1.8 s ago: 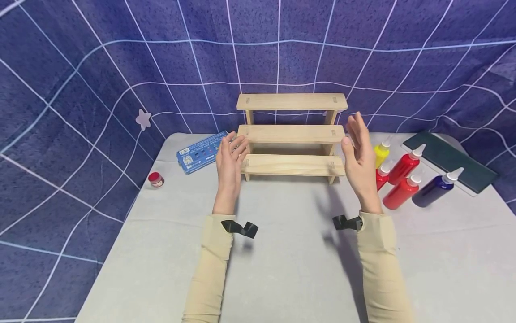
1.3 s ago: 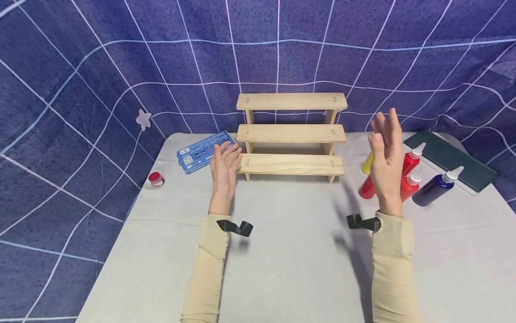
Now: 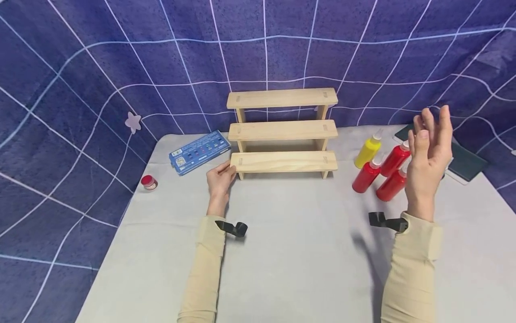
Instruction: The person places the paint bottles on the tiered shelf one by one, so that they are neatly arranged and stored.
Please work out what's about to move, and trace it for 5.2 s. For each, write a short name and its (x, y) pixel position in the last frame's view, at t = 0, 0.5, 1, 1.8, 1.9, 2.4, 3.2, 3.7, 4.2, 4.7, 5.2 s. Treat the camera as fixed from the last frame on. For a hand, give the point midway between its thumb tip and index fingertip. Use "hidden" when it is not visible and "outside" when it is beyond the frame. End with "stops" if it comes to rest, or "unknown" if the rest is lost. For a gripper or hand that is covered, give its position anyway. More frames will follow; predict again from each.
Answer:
dark blue paint bottle: (425, 180) (425, 180) (425, 180) (429, 180) (429, 179) (428, 181) (453, 162) (456, 145) (425, 131) (389, 127) (352, 124)
right hand: (428, 118) (455, 125) (459, 143) (424, 168) (417, 173) (416, 177) (441, 154) (442, 140) (409, 130) (378, 124) (343, 121)

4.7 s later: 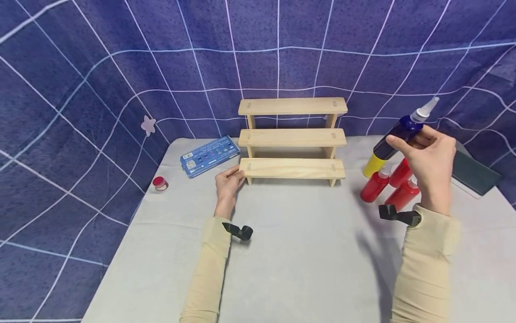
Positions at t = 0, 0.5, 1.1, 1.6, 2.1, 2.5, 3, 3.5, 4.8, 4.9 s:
dark blue paint bottle: (398, 136) (363, 133) (336, 126) (328, 122) stops
right hand: (387, 133) (353, 129) (327, 123) (318, 119) (314, 119) (316, 117) (335, 113) (373, 119) (420, 172) (415, 177)

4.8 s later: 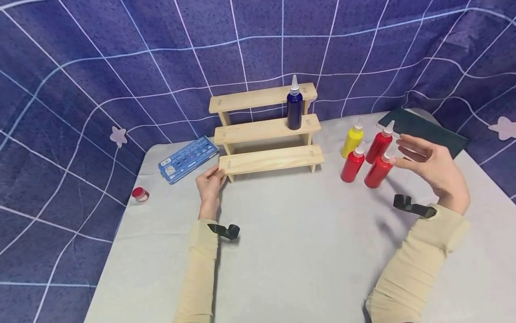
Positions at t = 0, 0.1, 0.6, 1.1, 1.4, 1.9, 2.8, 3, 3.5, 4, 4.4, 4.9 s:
orange-red paint bottle: (379, 171) (379, 171) (379, 171) (390, 161) (395, 153) (386, 140) (326, 128) (316, 125) (291, 123) (270, 120) (262, 118) (260, 117)
right hand: (389, 149) (386, 155) (370, 171) (381, 159) (385, 148) (378, 128) (316, 121) (305, 118) (278, 118) (257, 117) (248, 114) (247, 114)

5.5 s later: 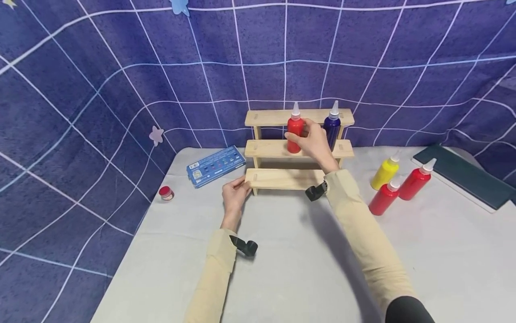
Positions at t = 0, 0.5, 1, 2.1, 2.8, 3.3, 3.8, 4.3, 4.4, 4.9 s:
red paint bottle: (414, 183) (414, 183) (414, 183) (414, 183) (419, 181) (426, 178) (435, 166) (428, 152) (422, 149) (385, 150)
right hand: (286, 128) (304, 119) (360, 116) (431, 157) (406, 172) (418, 166) (425, 153) (418, 138) (412, 137) (373, 140)

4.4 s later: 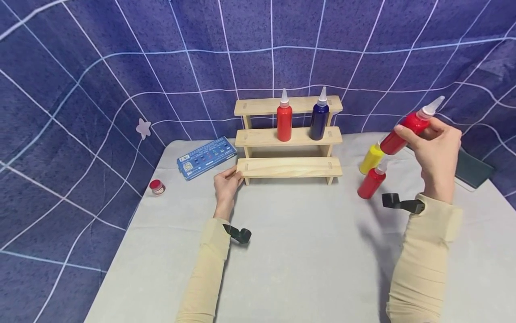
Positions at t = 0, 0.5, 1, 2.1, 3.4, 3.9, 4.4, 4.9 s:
red paint bottle: (405, 133) (369, 135) (338, 146) (321, 153) stops
right hand: (397, 122) (360, 126) (329, 139) (310, 149) (371, 136) (391, 141) (379, 142) (366, 155)

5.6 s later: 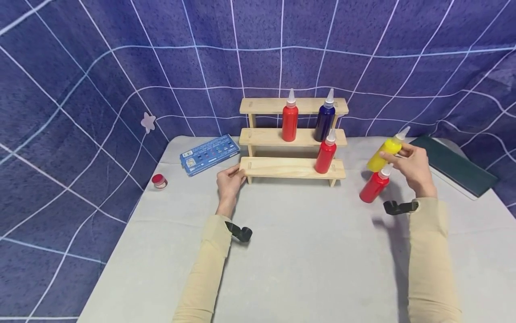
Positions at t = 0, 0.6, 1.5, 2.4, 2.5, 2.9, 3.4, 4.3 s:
yellow paint bottle: (385, 154) (394, 135) (342, 161) (295, 159) stops
right hand: (378, 149) (386, 130) (333, 157) (286, 156) (285, 155) (284, 154) (293, 147) (371, 136)

